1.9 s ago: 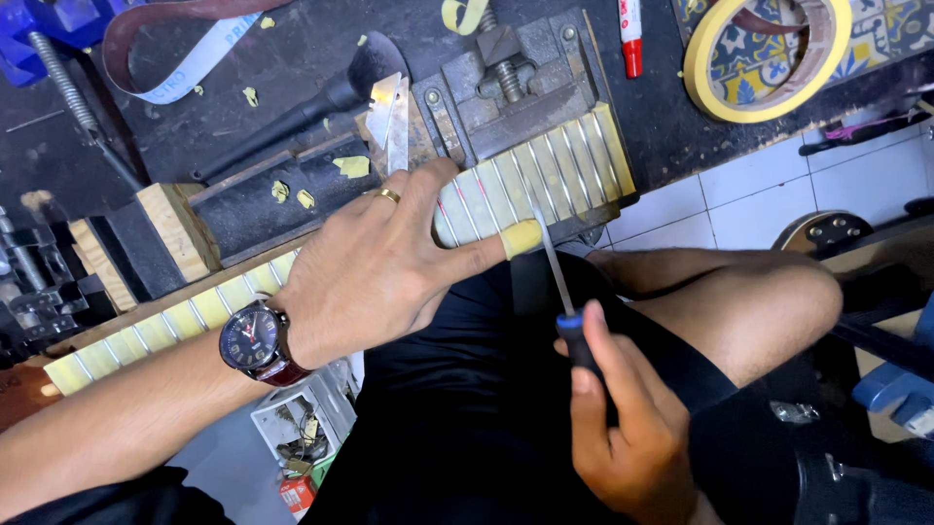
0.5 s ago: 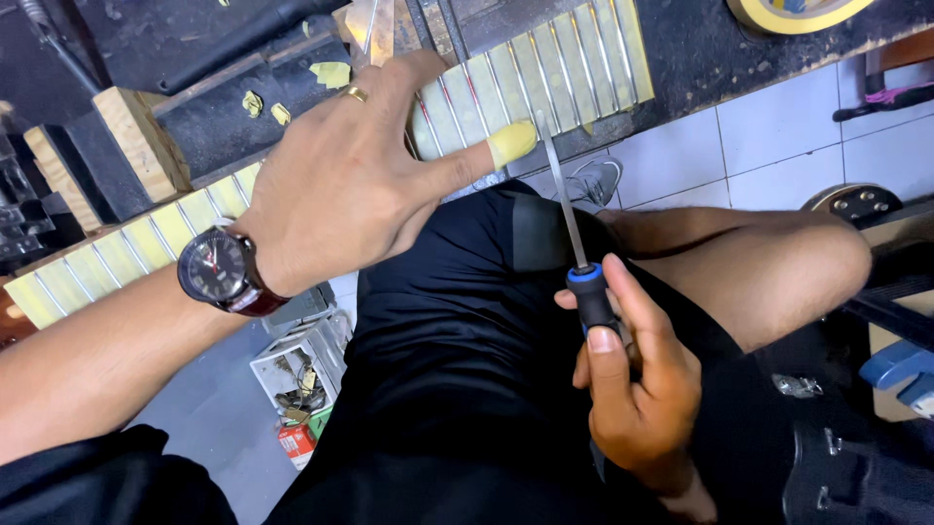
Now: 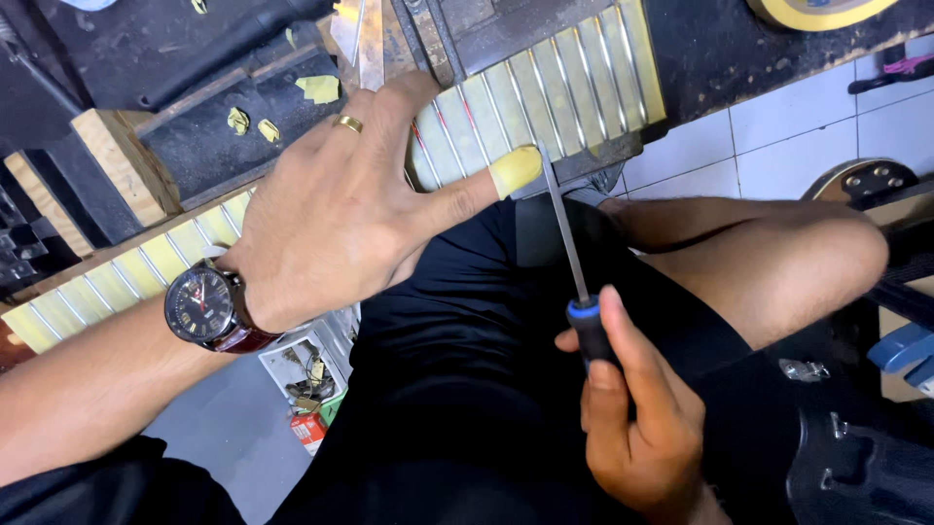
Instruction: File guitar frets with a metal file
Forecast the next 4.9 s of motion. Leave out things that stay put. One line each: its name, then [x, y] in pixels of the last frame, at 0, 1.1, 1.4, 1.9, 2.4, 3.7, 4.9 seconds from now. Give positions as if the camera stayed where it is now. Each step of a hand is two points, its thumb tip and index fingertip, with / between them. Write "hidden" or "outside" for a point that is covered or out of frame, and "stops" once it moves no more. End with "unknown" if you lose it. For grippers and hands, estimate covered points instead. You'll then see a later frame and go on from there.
metal file with black and blue handle: [579, 287] [575, 272] [580, 287] [574, 263] [591, 257] [561, 195] [532, 189]
left hand: [417, 162]/[530, 155] [453, 178]/[513, 170] [457, 167]/[523, 161] [461, 179]/[511, 151] [471, 182]/[518, 160] [457, 169]/[512, 150] [408, 166]/[498, 141]
right hand: [602, 350]/[606, 279] [589, 346]/[606, 288] [578, 330]/[586, 298] [575, 300]/[577, 276] [618, 331]/[636, 271] [596, 283]/[599, 220] [566, 294]/[565, 217]

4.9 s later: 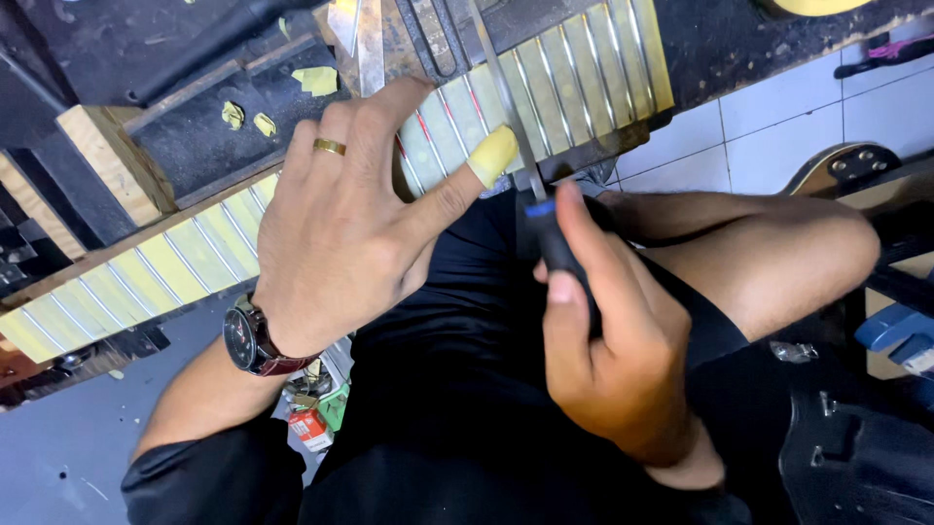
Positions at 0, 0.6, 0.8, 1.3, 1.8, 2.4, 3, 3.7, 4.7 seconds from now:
metal file with black and blue handle: [536, 187] [573, 293] [540, 201] [563, 261] [556, 248] [530, 171] [540, 182] [574, 284] [570, 272]
left hand: [407, 165]/[502, 139] [402, 170]/[497, 133] [405, 170]/[497, 134] [412, 163]/[499, 126] [417, 174]/[500, 131] [407, 182]/[505, 135] [405, 177]/[503, 133] [422, 175]/[506, 144] [413, 184]/[514, 145]
right hand: [573, 292]/[570, 215] [592, 355]/[598, 284] [576, 296]/[579, 221] [572, 327]/[586, 271] [561, 317]/[572, 258] [550, 276]/[554, 204] [571, 281]/[572, 201] [590, 343]/[597, 277] [584, 338]/[591, 265]

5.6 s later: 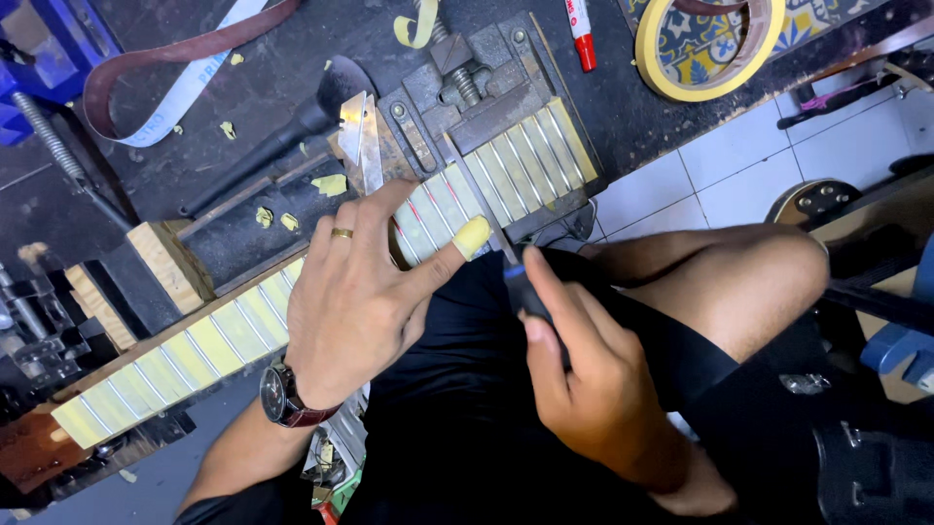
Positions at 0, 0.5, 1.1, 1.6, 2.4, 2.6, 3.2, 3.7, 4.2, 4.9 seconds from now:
metal file with black and blue handle: [508, 251] [505, 252] [528, 292] [529, 257] [501, 254] [519, 293] [504, 257] [489, 237] [501, 248] [515, 275]
right hand: [539, 326]/[531, 261] [533, 327]/[528, 260] [546, 348]/[543, 288] [550, 319]/[544, 261] [523, 325]/[520, 280] [530, 342]/[529, 294] [521, 324]/[515, 278] [531, 314]/[500, 265] [521, 318]/[523, 267] [527, 334]/[533, 282]

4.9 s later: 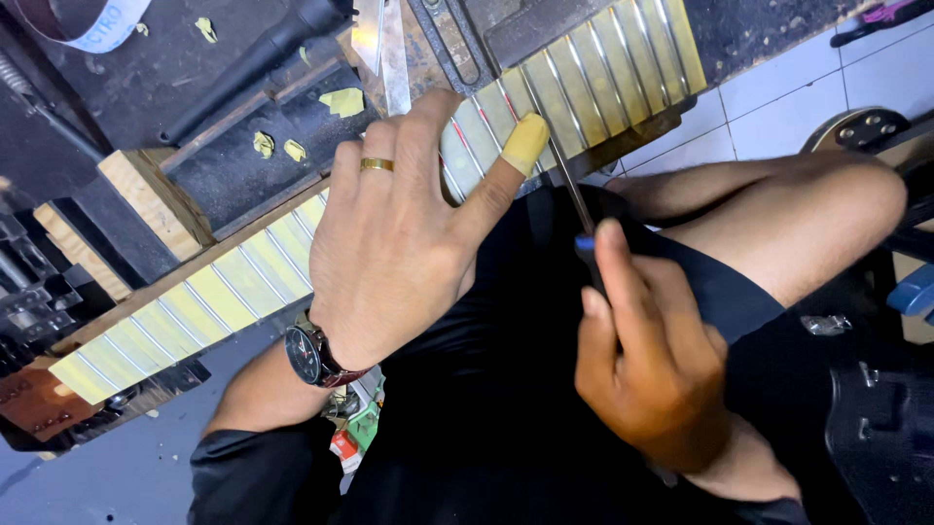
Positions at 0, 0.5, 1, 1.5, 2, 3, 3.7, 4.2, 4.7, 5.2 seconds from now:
metal file with black and blue handle: [582, 219] [600, 257] [604, 269] [572, 185] [560, 152] [595, 236] [552, 146] [551, 167] [548, 155] [549, 152]
left hand: [457, 170]/[524, 131] [444, 187]/[530, 147] [447, 184]/[535, 170] [445, 182]/[547, 155] [441, 171]/[545, 144] [442, 165]/[550, 140] [458, 192]/[510, 160] [457, 194]/[524, 155] [457, 195]/[516, 158] [463, 195]/[516, 165]
right hand: [593, 290]/[606, 228] [613, 331]/[625, 277] [613, 335]/[626, 293] [593, 278]/[599, 215] [584, 262]/[591, 200] [603, 295]/[611, 237] [567, 258]/[579, 181] [584, 273]/[559, 211] [579, 264]/[557, 201] [574, 261]/[558, 191]

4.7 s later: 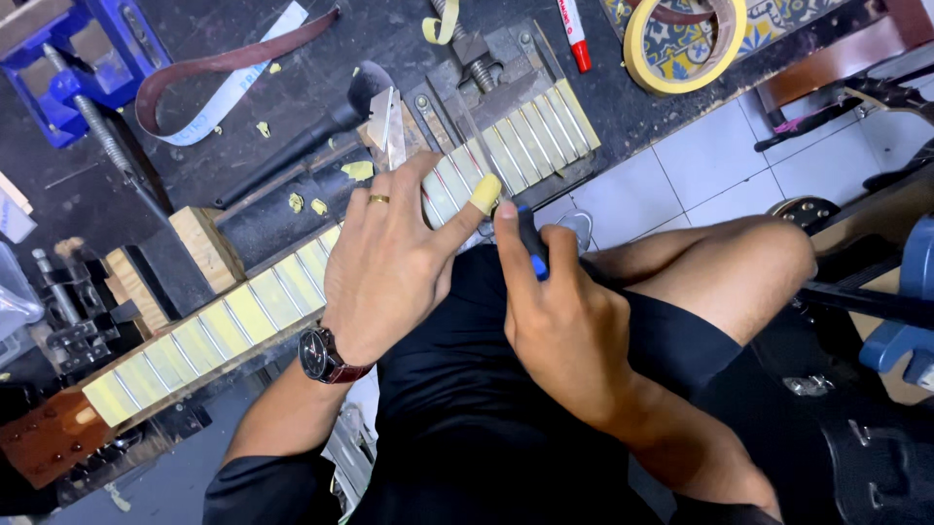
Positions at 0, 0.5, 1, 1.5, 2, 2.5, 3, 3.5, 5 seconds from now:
metal file with black and blue handle: [505, 195] [506, 194] [505, 186] [508, 191] [512, 194] [516, 205] [524, 222] [527, 225] [519, 214]
right hand: [536, 277]/[514, 227] [533, 276]/[513, 219] [531, 266]/[511, 215] [530, 272]/[514, 214] [537, 271]/[521, 219] [544, 280]/[528, 235] [550, 286]/[533, 245] [553, 287]/[535, 247] [529, 279]/[527, 215]

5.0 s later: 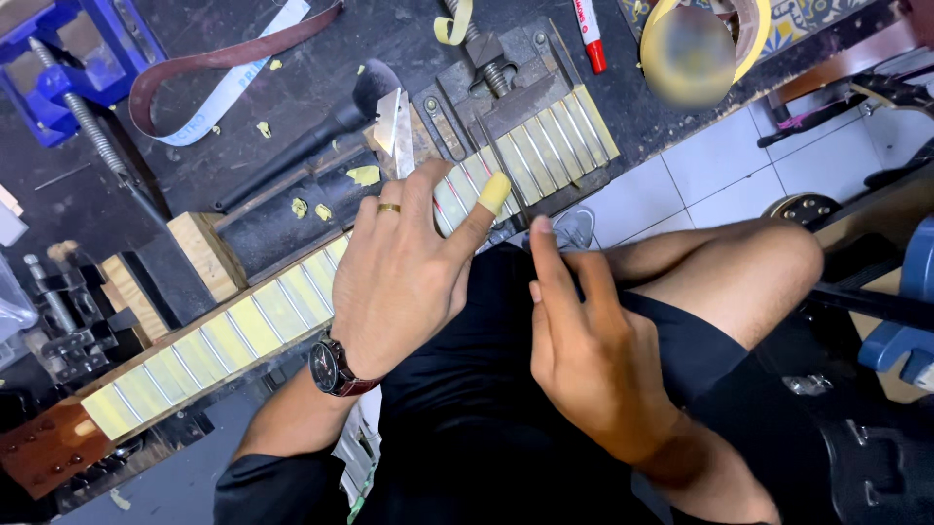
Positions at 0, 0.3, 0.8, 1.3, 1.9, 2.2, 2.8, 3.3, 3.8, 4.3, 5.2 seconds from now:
metal file with black and blue handle: [528, 226] [529, 198] [693, 254] outside [640, 239] [637, 249] [615, 254] [614, 256] [612, 258] [609, 257] [613, 265]
left hand: [459, 233]/[492, 194] [461, 237]/[493, 198] [463, 232]/[488, 187] [461, 233]/[479, 185] [466, 231]/[477, 183] [480, 227]/[472, 179] [487, 227]/[476, 169] [495, 225]/[472, 170] [500, 223]/[472, 144] [502, 225]/[473, 153] [503, 227]/[472, 168]
right hand: [538, 292]/[538, 228] [542, 275]/[545, 209] [695, 316]/[714, 258] outside [656, 298]/[666, 241] [655, 309]/[664, 252] [639, 312]/[642, 255] [638, 314]/[640, 258] stops

